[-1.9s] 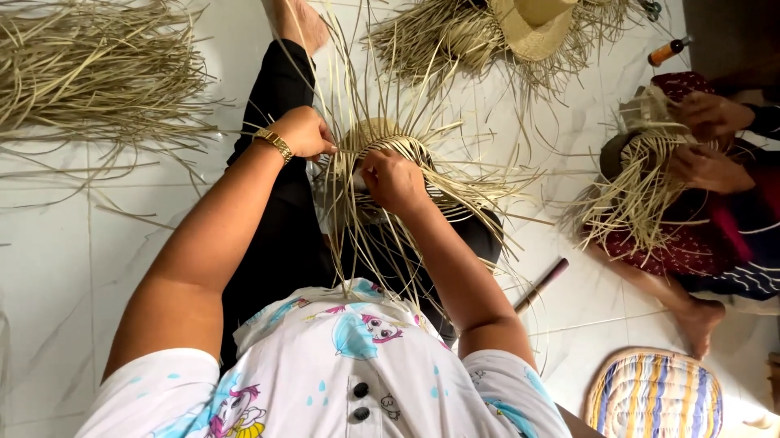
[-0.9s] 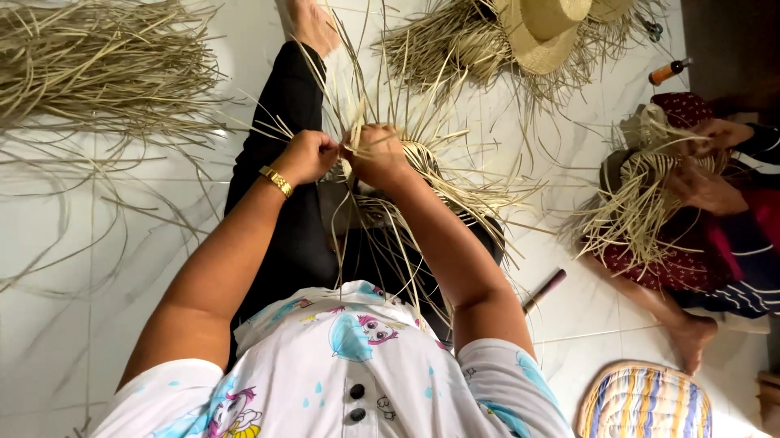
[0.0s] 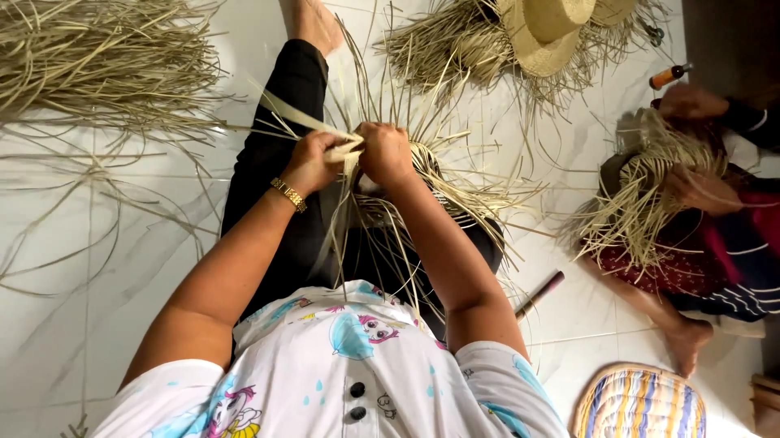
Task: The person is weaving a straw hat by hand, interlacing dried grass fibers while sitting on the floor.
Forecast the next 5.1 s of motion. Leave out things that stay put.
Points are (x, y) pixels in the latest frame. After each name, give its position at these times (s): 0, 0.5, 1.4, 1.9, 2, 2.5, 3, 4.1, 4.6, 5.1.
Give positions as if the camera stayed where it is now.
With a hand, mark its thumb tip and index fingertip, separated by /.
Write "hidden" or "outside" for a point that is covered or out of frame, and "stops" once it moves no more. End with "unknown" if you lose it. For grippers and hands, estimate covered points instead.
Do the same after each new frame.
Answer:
left hand: (344, 156)/(344, 151) (347, 156)/(342, 162) (353, 160)/(344, 159) (355, 159)/(345, 162) (357, 159)/(346, 164) (356, 162)/(345, 162) (352, 160)/(348, 161) (362, 160)/(358, 160) stops
right hand: (356, 149)/(357, 143) (346, 174)/(352, 174) (360, 157)/(365, 151) (356, 166)/(361, 171) (354, 159)/(359, 162) (355, 148)/(362, 146) (363, 159)/(366, 157) (367, 161)/(373, 153) (363, 161)/(370, 151) (371, 159)/(373, 146)

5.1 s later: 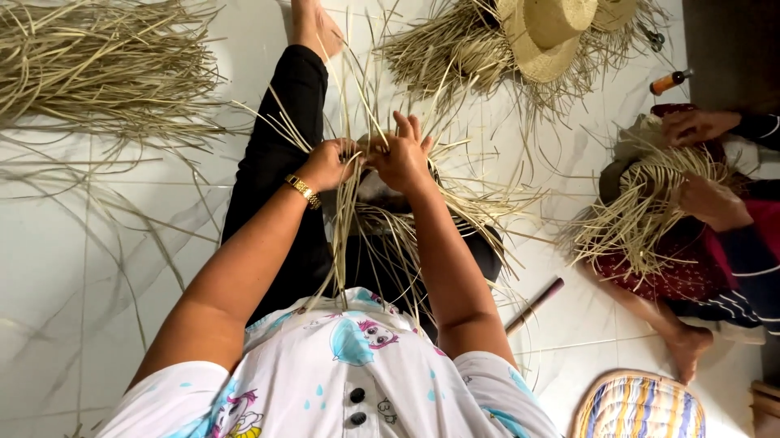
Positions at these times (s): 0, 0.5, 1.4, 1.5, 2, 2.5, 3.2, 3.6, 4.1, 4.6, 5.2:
left hand: (360, 160)/(360, 158) (356, 164)/(353, 167) (367, 169)/(355, 164) (365, 168)/(347, 172) (366, 161)/(353, 162) (366, 159)/(354, 164) (375, 159)/(360, 162) (366, 165)/(356, 155) (364, 169)/(346, 161) (335, 160)/(323, 155) (336, 163)/(336, 159)
right hand: (371, 161)/(373, 148) (361, 182)/(362, 181) (367, 165)/(373, 154) (370, 160)/(375, 156) (376, 173)/(383, 172) (416, 96)/(407, 83) (369, 163)/(371, 157) (373, 151)/(373, 151) (317, 197)/(315, 194) (296, 218)/(276, 217) (349, 152)/(345, 148)

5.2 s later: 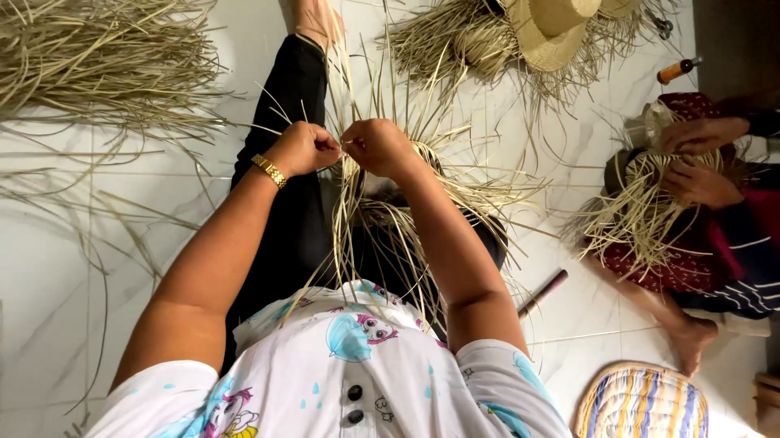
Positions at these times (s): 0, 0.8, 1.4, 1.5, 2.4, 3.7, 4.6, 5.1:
right hand: (349, 146)/(344, 142) (350, 151)/(343, 150) (352, 153)/(360, 146) (347, 163)/(358, 147) (356, 155)/(356, 157) (347, 145)/(348, 134) (345, 161)/(360, 160) (350, 148)/(356, 144)

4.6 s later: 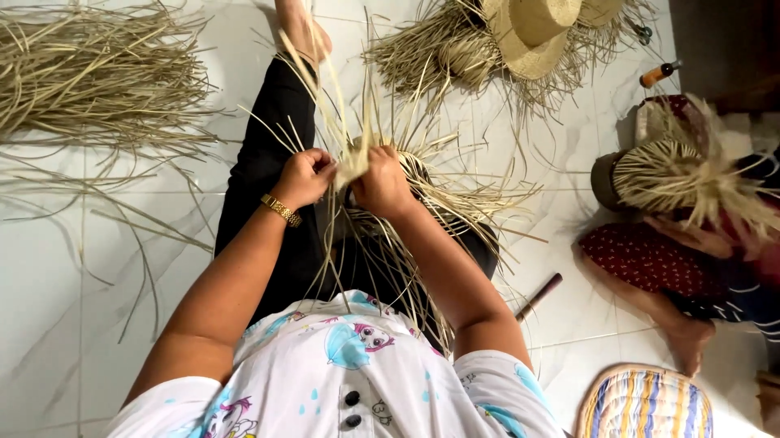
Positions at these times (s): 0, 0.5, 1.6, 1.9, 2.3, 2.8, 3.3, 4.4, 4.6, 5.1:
left hand: (338, 169)/(333, 172) (341, 173)/(329, 173) (340, 169)/(341, 171) (343, 173)/(341, 173) (348, 171)/(340, 173) (349, 170)/(343, 169) (350, 169)/(346, 168) (352, 169)/(344, 175) (356, 177)/(333, 173) (359, 165)/(324, 178)
right hand: (342, 177)/(356, 175) (346, 164)/(351, 160) (347, 156)/(356, 157) (352, 168)/(359, 168) (349, 170)/(361, 166) (354, 165)/(361, 161) (354, 172)/(354, 164) (359, 171)/(360, 171) (353, 184)/(349, 181) (314, 259)/(323, 246)

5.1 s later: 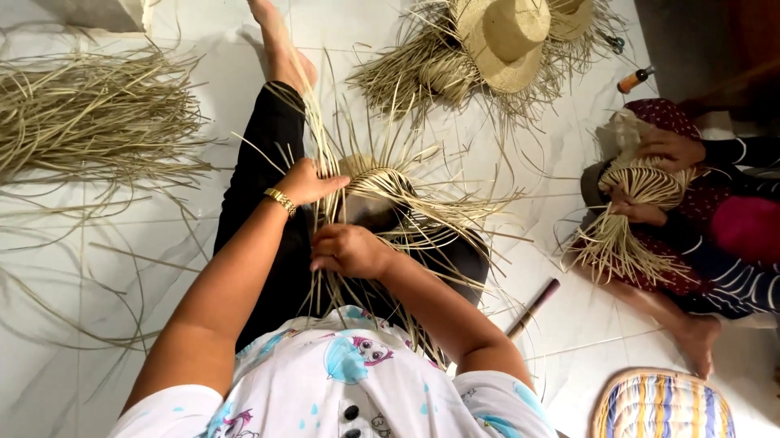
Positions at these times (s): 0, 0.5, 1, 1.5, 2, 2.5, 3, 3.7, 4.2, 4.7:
left hand: (350, 175)/(317, 190) (353, 178)/(336, 182) (353, 171)/(328, 169) (354, 173)/(329, 173) (353, 175)/(327, 174) (351, 169)/(327, 174) (351, 168)/(326, 175) (350, 164)/(324, 175) (351, 165)/(325, 176) (359, 167)/(335, 181)
right hand: (309, 269)/(318, 255) (364, 196)/(367, 195) (363, 196)/(369, 195) (362, 199)/(371, 197) (363, 200)/(370, 197) (362, 199)/(370, 197) (362, 200)/(369, 198) (363, 199)/(370, 198) (364, 199)/(370, 199) (362, 195)/(367, 188)

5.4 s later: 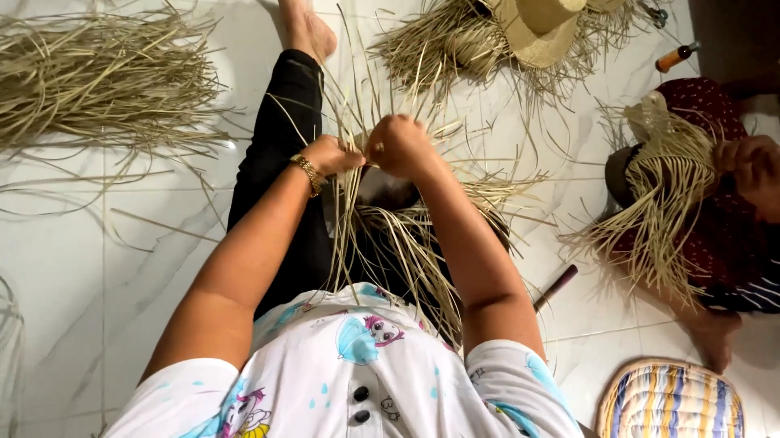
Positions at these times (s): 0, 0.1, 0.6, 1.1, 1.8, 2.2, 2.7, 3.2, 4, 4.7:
left hand: (363, 162)/(351, 163) (367, 162)/(353, 161) (371, 156)/(345, 159) (361, 160)/(339, 152) (332, 163)/(325, 163) stops
right hand: (373, 146)/(375, 147) (368, 162)/(367, 160) (367, 153)/(367, 148) (309, 218)/(301, 213) (389, 147)/(389, 139) (339, 183)/(333, 162) (344, 167)/(347, 155) (354, 158)/(358, 160) (332, 153)/(344, 149) (345, 162)/(347, 161)

